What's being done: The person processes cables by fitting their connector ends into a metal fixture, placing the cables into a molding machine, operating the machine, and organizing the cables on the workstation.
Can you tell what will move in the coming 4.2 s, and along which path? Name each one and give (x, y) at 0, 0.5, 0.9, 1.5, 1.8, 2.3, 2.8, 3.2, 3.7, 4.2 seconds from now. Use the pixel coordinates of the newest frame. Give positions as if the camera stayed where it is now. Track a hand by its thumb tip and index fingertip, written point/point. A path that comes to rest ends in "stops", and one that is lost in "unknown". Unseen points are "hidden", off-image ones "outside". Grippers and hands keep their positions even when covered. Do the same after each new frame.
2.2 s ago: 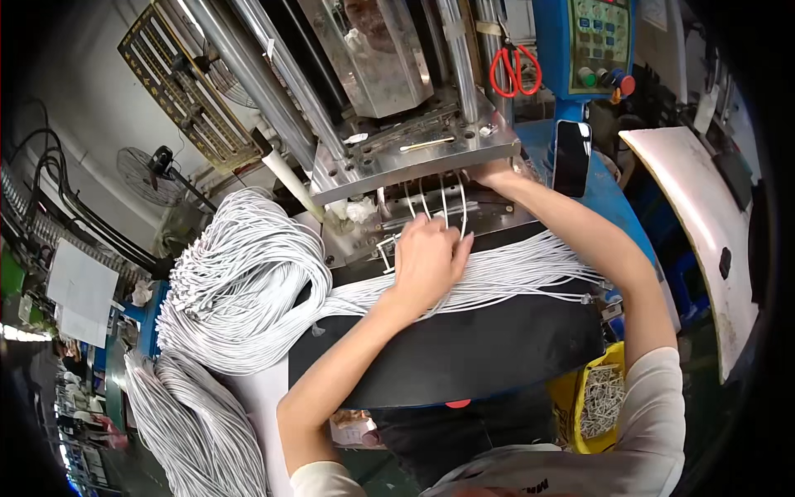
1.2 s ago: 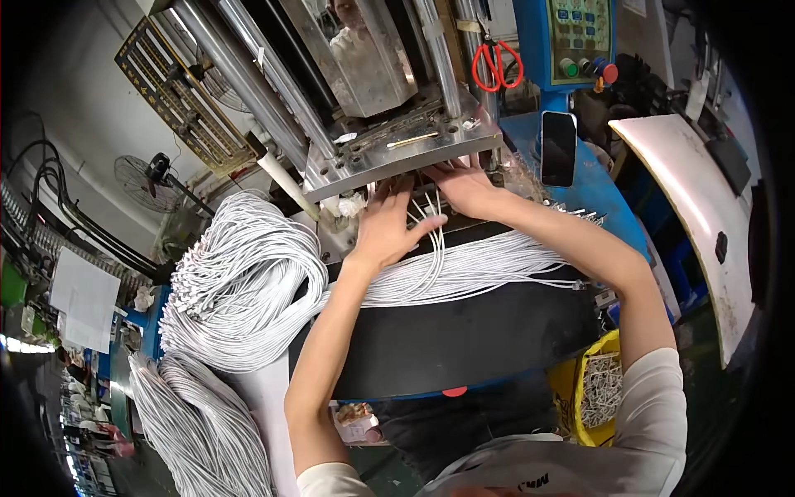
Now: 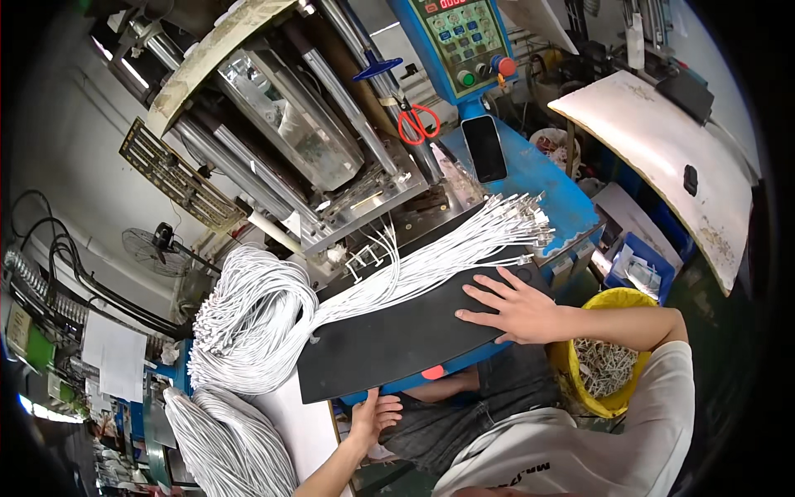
second bunch of three white cables: hidden hidden hidden hidden hidden hidden (335, 259) (337, 271) (364, 254) (398, 348)
white plastic runner: (363, 261) (363, 261) (363, 261) (363, 261) (363, 261) (346, 254) hidden hidden hidden hidden
left hand: (373, 386)/(396, 402) (338, 453)/(589, 420) outside/(610, 474) (469, 335)/(477, 303) (359, 307)/(330, 281) (335, 298)/(323, 284) (309, 283)/(309, 287) (308, 287)/(306, 290) (310, 290)/(302, 288) (415, 309)/(421, 310)
right hand: (500, 341)/(460, 315) (498, 339)/(458, 311) (502, 339)/(460, 311) (380, 238)/(388, 239) (409, 247)/(416, 230) (347, 246)/(358, 239) (398, 247)/(393, 233) (381, 256)/(372, 249) (480, 209)/(475, 200) (426, 258)/(420, 247)

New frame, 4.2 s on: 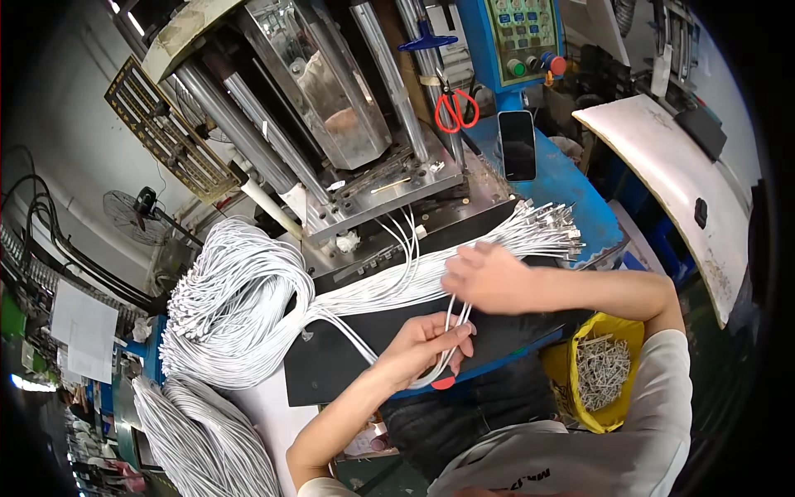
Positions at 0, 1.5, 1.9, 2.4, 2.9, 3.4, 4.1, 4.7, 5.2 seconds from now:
first bunch of three white cables: (412, 248) (412, 248) (412, 248) (412, 248) (412, 248) (412, 248) (412, 248) (408, 258) (371, 284)
second bunch of three white cables: (437, 367) (408, 395) (412, 395) (412, 394) (414, 395) (417, 396) (461, 360) (452, 351) (452, 351)
metal fixture bar: hidden hidden (406, 238) (406, 238) (406, 238) (406, 238) (406, 238) (401, 209) (398, 216)
metal fixture bar: (385, 253) (445, 275) (428, 293) (431, 298) (426, 314) (437, 311) (476, 265) (464, 252) (464, 252)
left hand: (460, 331)/(462, 331) (417, 328)/(422, 333) (431, 334)/(429, 339) (424, 332)/(428, 337) (430, 338)/(436, 345) (420, 334)/(431, 338) (399, 302)/(397, 294) (413, 257)/(421, 261) (371, 285)/(381, 285)
right hand: (468, 277)/(464, 265) (442, 290)/(442, 292) (418, 293)/(428, 305) (425, 293)/(428, 311) (422, 314)/(429, 325) (429, 337)/(438, 325) (475, 282)/(483, 270) (420, 172)/(422, 160) (407, 196)/(411, 191)

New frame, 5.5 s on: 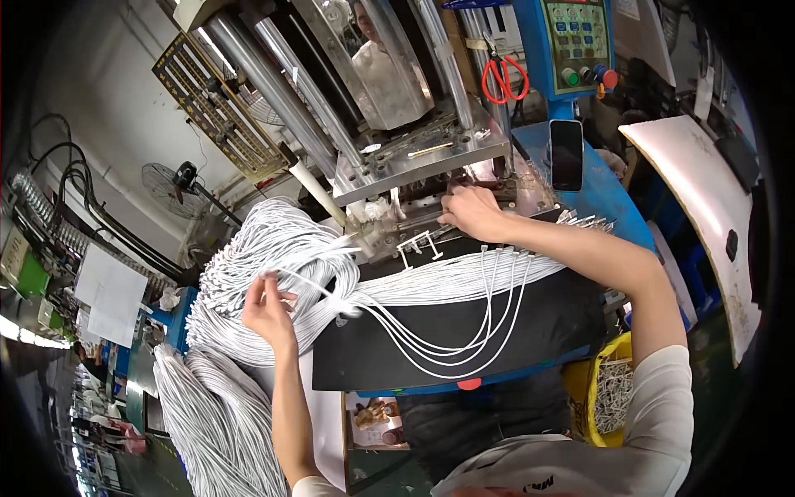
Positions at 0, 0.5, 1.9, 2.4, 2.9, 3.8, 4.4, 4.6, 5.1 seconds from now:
second bunch of three white cables: (477, 348) (477, 348) (454, 276) (452, 264) stops
metal fixture bar: (501, 242) (501, 237) hidden (440, 199) (440, 199) hidden hidden hidden hidden
left hand: (275, 276)/(277, 276) (406, 258)/(410, 274) (460, 226)/(421, 183) (516, 366)/(515, 327) (382, 397)/(407, 417) (451, 391)/(449, 393) (419, 315)/(429, 307) (423, 323)/(427, 310) (386, 456)/(392, 423)
right hand: (444, 215)/(448, 205) (525, 245)/(534, 234) (450, 204)/(440, 176) (480, 219)/(464, 189) (556, 358)/(526, 331) (514, 333)/(479, 280) (453, 293)/(409, 243) (458, 304)/(415, 245) (457, 310)/(425, 232)

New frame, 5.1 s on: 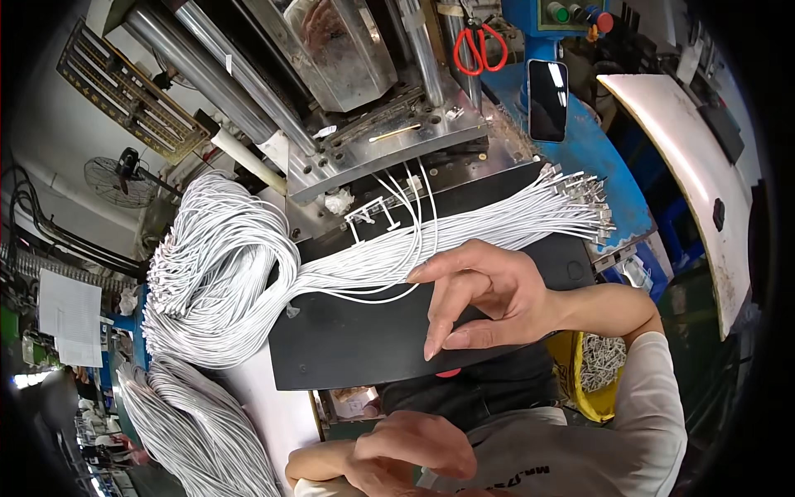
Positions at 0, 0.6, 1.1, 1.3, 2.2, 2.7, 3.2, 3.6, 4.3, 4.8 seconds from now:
left hand: outside/(413, 482) (417, 404)/(415, 395) (402, 355)/(403, 335) (401, 356)/(401, 334) (395, 363)/(386, 347) (392, 364)/(381, 351) (387, 348)/(386, 330) (386, 350)/(387, 336) (416, 345)/(417, 322) (421, 342)/(413, 334)
right hand: (450, 348)/(412, 268) (459, 344)/(441, 329) (454, 352)/(467, 358) (454, 354)/(467, 358) (434, 384)/(444, 371) (435, 384)/(443, 375) (431, 366)/(439, 364) (431, 378)/(445, 366) (443, 342)/(452, 340) (443, 354)/(451, 349)

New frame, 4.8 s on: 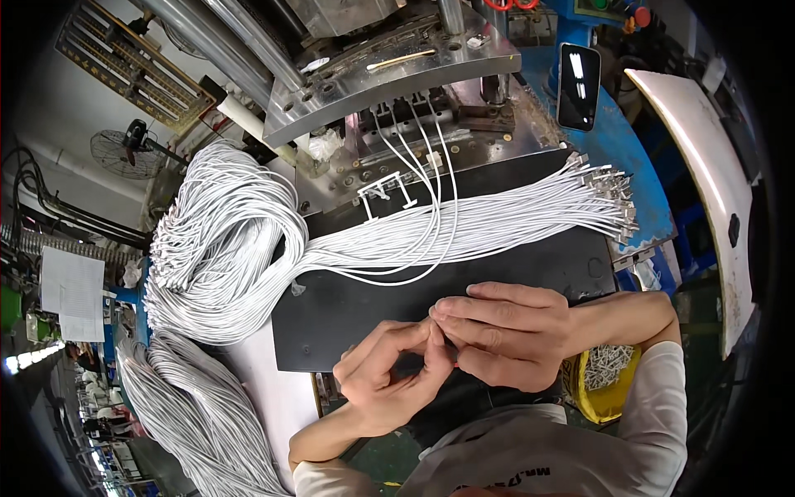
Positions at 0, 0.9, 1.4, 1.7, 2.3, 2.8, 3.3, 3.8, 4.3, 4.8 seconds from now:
left hand: (439, 333)/(431, 324) (415, 328)/(425, 306) (414, 328)/(427, 307) (424, 325)/(427, 307) (427, 337)/(416, 321) (414, 341)/(408, 317) (395, 330)/(408, 307) (412, 346)/(414, 326) (409, 340)/(418, 330) (412, 293)/(402, 289)
right hand: (464, 350)/(473, 345) (455, 318)/(480, 295) (456, 317)/(480, 294) (452, 320)/(476, 296) (451, 329)/(478, 295) (459, 320)/(488, 289) (469, 303)/(502, 269) (470, 328)/(506, 293) (466, 330)/(498, 301) (457, 296)/(454, 277)

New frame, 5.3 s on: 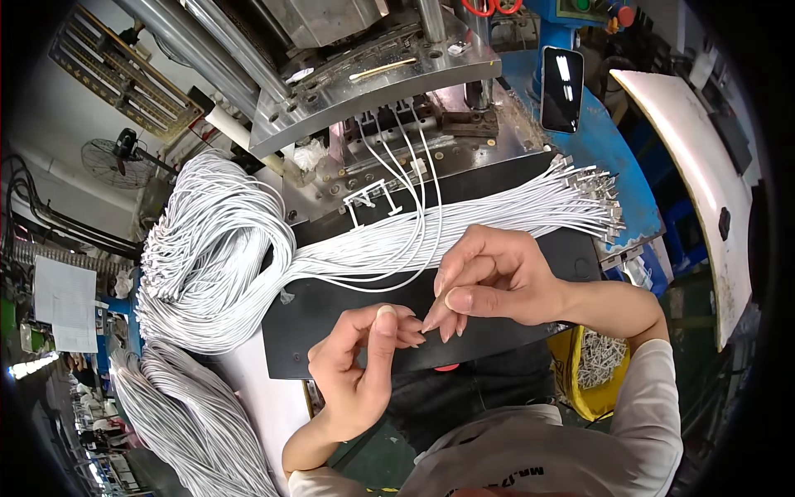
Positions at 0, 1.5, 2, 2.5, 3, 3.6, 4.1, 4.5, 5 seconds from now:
second bunch of three white cables: (426, 230) (426, 230) (426, 230) (428, 220) (279, 185) stops
third bunch of three white cables: hidden hidden hidden hidden hidden (342, 222) (372, 210) (392, 216) (478, 285)
white plastic runner: (370, 203) (370, 203) (370, 203) (370, 203) (352, 194) hidden hidden hidden hidden
left hand: (387, 317)/(400, 311) (415, 349)/(418, 325) (420, 348)/(418, 326) (479, 331)/(485, 319) (335, 242)/(333, 233) (323, 238)/(318, 229) (333, 235)/(331, 222) (311, 261)/(306, 244) (469, 319)/(465, 288)
right hand: (457, 302)/(442, 282) (454, 337)/(441, 295) (455, 329)/(442, 279) (419, 181)/(415, 182) (362, 197)/(366, 186) (362, 234)/(357, 212) (419, 214)/(427, 186) (498, 198)/(495, 171) (523, 192)/(516, 176)

